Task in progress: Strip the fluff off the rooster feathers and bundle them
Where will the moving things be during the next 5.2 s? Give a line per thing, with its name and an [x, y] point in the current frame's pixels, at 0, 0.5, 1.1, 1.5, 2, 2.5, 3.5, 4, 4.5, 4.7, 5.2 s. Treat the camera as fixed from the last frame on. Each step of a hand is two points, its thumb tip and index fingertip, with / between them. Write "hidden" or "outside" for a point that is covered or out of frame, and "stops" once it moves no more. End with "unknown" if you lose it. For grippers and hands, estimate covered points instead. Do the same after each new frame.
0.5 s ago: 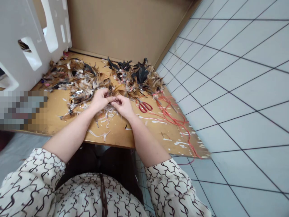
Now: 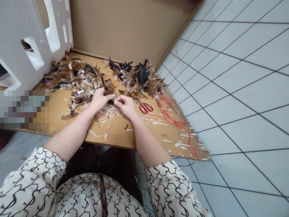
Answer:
small brown feather bundle: [108, 88] [115, 92] [133, 88] [128, 93] hidden hidden hidden hidden hidden hidden hidden
long black feather bundle: hidden [108, 99] [108, 99] [107, 97] [107, 91] [101, 79] [116, 79] [116, 79] [118, 81] stops
left hand: [115, 96]/[111, 95] [110, 89]/[107, 90] [104, 86]/[102, 88] [101, 97]/[101, 97] [100, 97]/[101, 98] [104, 88]/[99, 88] [111, 98]/[110, 97] [109, 102]/[110, 102] [110, 101]/[111, 102] [110, 102]/[112, 102] [113, 99]/[111, 99]
right hand: [114, 102]/[116, 104] [119, 98]/[121, 100] [136, 94]/[139, 92] [132, 94]/[133, 92] [120, 93]/[119, 91] [104, 95]/[105, 95] [108, 92]/[115, 96] [110, 91]/[116, 96] [110, 91]/[116, 96] [111, 92]/[116, 96] [109, 91]/[116, 96]

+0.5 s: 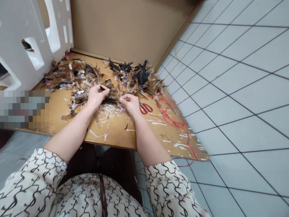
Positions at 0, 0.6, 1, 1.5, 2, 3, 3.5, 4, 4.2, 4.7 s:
small brown feather bundle: [115, 93] [133, 88] [128, 94] hidden hidden hidden hidden hidden hidden hidden
long black feather bundle: [110, 101] [110, 101] [107, 98] [107, 91] [101, 80] [116, 79] [117, 80] [119, 82] stops
left hand: [110, 89]/[107, 90] [104, 87]/[102, 88] [101, 97]/[101, 98] [100, 97]/[100, 98] [104, 89]/[100, 88] [111, 98]/[110, 98] [109, 102]/[110, 102] [110, 101]/[111, 102] [110, 102]/[112, 102] [113, 99]/[111, 99]
right hand: [119, 99]/[121, 100] [136, 95]/[139, 92] [132, 94]/[133, 92] [120, 93]/[119, 92] [104, 96]/[105, 96] [109, 92]/[115, 96] [110, 92]/[116, 97] [110, 92]/[116, 96] [112, 92]/[116, 96] [109, 91]/[116, 96]

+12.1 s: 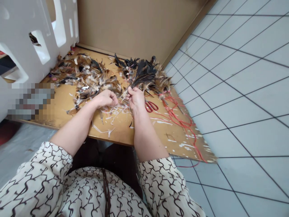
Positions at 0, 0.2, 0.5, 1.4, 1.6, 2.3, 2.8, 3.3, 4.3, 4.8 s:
long black feather bundle: [137, 77] [136, 77] [134, 76] [133, 76] [133, 76] [131, 75] [133, 74] [128, 73] [130, 73] [121, 73]
single black feather: hidden hidden hidden hidden hidden hidden hidden hidden [96, 79] [107, 72]
left hand: [113, 105]/[117, 104] [118, 96]/[116, 96] [123, 96]/[118, 94] [119, 95]/[118, 96] [121, 94]/[119, 94] [119, 94]/[118, 96] [121, 93]/[120, 95] [120, 92]/[118, 95] [93, 86]/[94, 85] [104, 79]/[103, 79]
right hand: [126, 86]/[132, 91] [122, 86]/[129, 92] [119, 85]/[125, 92] [118, 83]/[123, 90] [119, 83]/[124, 90] [118, 85]/[122, 89] [118, 86]/[124, 92] [116, 87]/[122, 92] [118, 87]/[124, 92] [113, 91]/[119, 94]

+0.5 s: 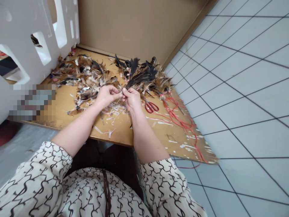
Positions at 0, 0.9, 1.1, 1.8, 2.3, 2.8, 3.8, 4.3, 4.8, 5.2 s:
long black feather bundle: [135, 77] [134, 77] [133, 77] [132, 76] [133, 75] [129, 74] [130, 74] [122, 74] [117, 77] [128, 74]
single black feather: hidden hidden hidden hidden hidden hidden [97, 80] [108, 73] hidden hidden
left hand: [123, 97]/[118, 95] [120, 96]/[119, 97] [122, 95]/[120, 95] [119, 95]/[119, 97] [121, 94]/[121, 96] [120, 93]/[119, 96] [94, 87]/[95, 86] [105, 80]/[104, 80] [114, 89]/[113, 88] [119, 93]/[118, 93]
right hand: [120, 86]/[126, 93] [119, 84]/[124, 91] [119, 84]/[125, 91] [119, 86]/[123, 90] [118, 87]/[125, 93] [117, 88]/[122, 93] [118, 88]/[125, 93] [114, 92]/[120, 95] [110, 94]/[116, 97] [118, 87]/[124, 93]

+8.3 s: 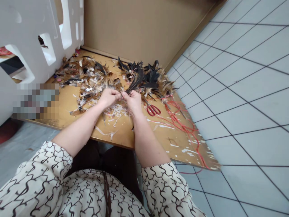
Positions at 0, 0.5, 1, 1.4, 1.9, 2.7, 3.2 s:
long black feather bundle: [135, 80] [136, 79] [134, 77] [132, 77] [122, 71] [122, 74] [123, 74]
left hand: [120, 96]/[121, 100] [120, 97]/[121, 100] [125, 98]/[123, 98] [123, 97]/[121, 97] [119, 92]/[119, 92] [117, 91]/[116, 91] [117, 92]/[117, 93]
right hand: [120, 91]/[123, 96] [120, 89]/[124, 94] [122, 90]/[124, 93] [121, 90]/[123, 94] [115, 109]/[117, 110] [118, 98]/[121, 99] [122, 95]/[123, 96]

